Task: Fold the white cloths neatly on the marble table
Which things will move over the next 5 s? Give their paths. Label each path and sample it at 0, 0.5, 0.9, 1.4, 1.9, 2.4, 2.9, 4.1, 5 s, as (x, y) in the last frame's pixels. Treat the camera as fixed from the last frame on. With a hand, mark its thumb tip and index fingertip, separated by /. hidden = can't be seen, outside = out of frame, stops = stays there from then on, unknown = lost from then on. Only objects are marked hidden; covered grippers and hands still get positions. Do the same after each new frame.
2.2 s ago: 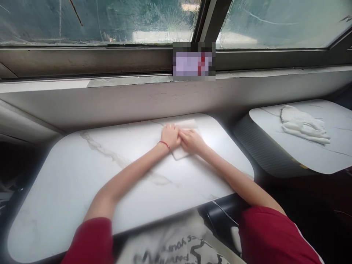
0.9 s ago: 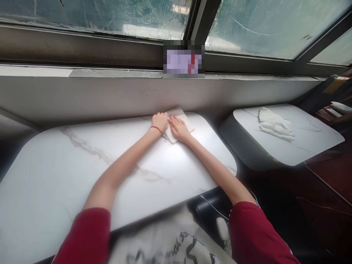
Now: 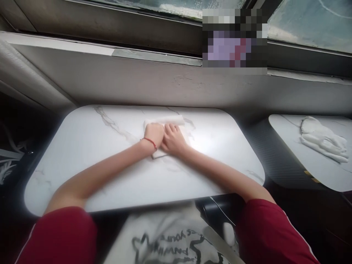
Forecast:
folded white cloth: (164, 136) (147, 117) (146, 116) (149, 137) (108, 185) (88, 149) (110, 121) (158, 144) (167, 116)
left hand: (158, 132)/(158, 133) (140, 113)/(139, 110) (138, 112)/(138, 110) (141, 133)/(141, 128) (88, 188)/(96, 175) (74, 144)/(80, 137) (98, 122)/(103, 112) (152, 147)/(149, 133) (162, 114)/(159, 108)
right hand: (158, 139)/(161, 134) (142, 119)/(138, 111) (140, 117)/(138, 111) (140, 139)/(138, 129) (95, 203)/(92, 183) (75, 153)/(76, 145) (98, 124)/(97, 115) (156, 151)/(147, 138) (165, 117)/(158, 112)

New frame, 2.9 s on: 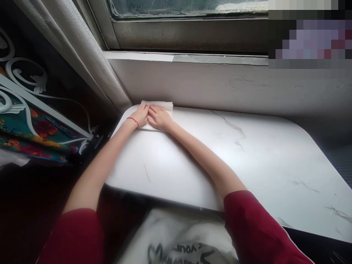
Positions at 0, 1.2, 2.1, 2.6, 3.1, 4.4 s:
folded white cloth: (155, 116) (201, 144) (211, 117) (217, 141) (234, 188) (242, 119)
left hand: (146, 116)/(151, 108) (194, 146)/(191, 132) (206, 114)/(203, 108) (214, 140)/(208, 124) (228, 184)/(233, 163) (240, 116)/(241, 108)
right hand: (147, 117)/(147, 110) (199, 150)/(190, 136) (210, 117)/(203, 111) (219, 147)/(209, 134) (231, 197)/(220, 174) (242, 120)/(233, 114)

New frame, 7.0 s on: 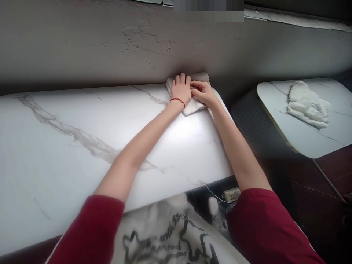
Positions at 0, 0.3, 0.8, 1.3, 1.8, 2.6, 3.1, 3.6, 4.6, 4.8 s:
folded white cloth: (189, 92) (190, 93) (181, 153) (157, 111) (149, 100) (146, 128) (150, 178) (91, 165) (48, 121) (49, 124)
left hand: (189, 88)/(188, 81) (189, 91)/(187, 83) (176, 150)/(178, 135) (150, 107)/(153, 98) (138, 95)/(140, 85) (132, 126)/(137, 115) (129, 184)/(132, 165) (86, 166)/(78, 149) (42, 124)/(39, 109) (45, 127)/(44, 115)
right hand: (190, 91)/(183, 87) (192, 93)/(183, 89) (179, 163)/(169, 147) (153, 116)/(147, 107) (140, 102)/(136, 97) (133, 135)/(133, 118) (136, 207)/(125, 184) (94, 168)/(86, 148) (47, 126)/(47, 109) (48, 129)/(48, 113)

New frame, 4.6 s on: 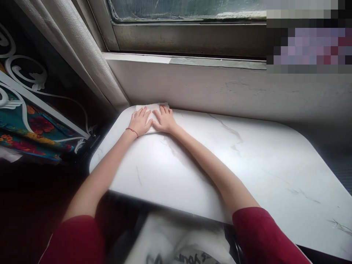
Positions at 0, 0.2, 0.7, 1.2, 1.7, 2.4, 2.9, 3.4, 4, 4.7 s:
folded white cloth: (152, 119) (152, 121) (152, 174) (121, 161) (138, 127) (154, 116) (174, 145) (194, 171) (207, 119) (208, 120)
left hand: (151, 120)/(150, 111) (152, 122)/(152, 115) (148, 167)/(154, 153) (117, 157)/(123, 141) (136, 123)/(138, 115) (152, 114)/(153, 106) (182, 147)/(179, 136) (193, 162)/(195, 155) (208, 114)/(207, 108) (209, 114)/(207, 109)
right hand: (151, 121)/(153, 112) (152, 123)/(154, 114) (148, 181)/(152, 161) (120, 168)/(117, 154) (137, 130)/(135, 122) (156, 121)/(153, 113) (183, 157)/(177, 145) (187, 181)/(184, 164) (212, 124)/(208, 122) (213, 122)/(208, 118)

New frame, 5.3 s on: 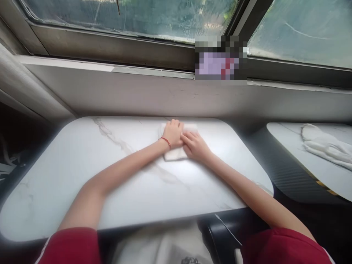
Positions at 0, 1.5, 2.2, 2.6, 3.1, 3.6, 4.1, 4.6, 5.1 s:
folded white cloth: (180, 142) (217, 125) (217, 126) (226, 138) (239, 178) (189, 137) (175, 125) (175, 124) (175, 136)
left hand: (182, 135)/(179, 128) (217, 124)/(215, 120) (217, 125)/(215, 121) (222, 137)/(222, 132) (235, 181)/(235, 169) (190, 140)/(187, 132) (176, 125)/(174, 119) (175, 125)/(174, 119) (173, 137)/(173, 132)
right hand: (185, 143)/(179, 138) (220, 128)/(214, 122) (220, 128)/(215, 121) (225, 141)/(223, 137) (239, 184)/(235, 174) (193, 141)/(189, 134) (179, 127)/(174, 121) (178, 126)/(174, 121) (177, 139)/(175, 134)

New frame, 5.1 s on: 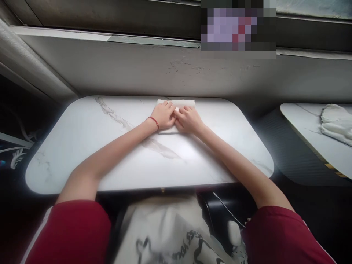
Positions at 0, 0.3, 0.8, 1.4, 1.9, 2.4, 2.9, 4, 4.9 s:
folded white cloth: (176, 116) (170, 144) (142, 158) (107, 118) (94, 110) (91, 116) (108, 156) (169, 107) (166, 107)
left hand: (174, 116)/(174, 112) (166, 143)/(167, 138) (136, 157)/(139, 145) (102, 117)/(102, 108) (85, 110)/(87, 103) (78, 109)/(83, 112) (97, 156)/(104, 154) (160, 101)/(161, 98) (161, 102)/(160, 98)
right hand: (177, 119)/(176, 115) (170, 143)/(171, 143) (139, 161)/(136, 155) (105, 121)/(101, 113) (93, 112)/(88, 104) (85, 125)/(85, 111) (105, 169)/(102, 148) (165, 107)/(163, 104) (166, 108)/(163, 103)

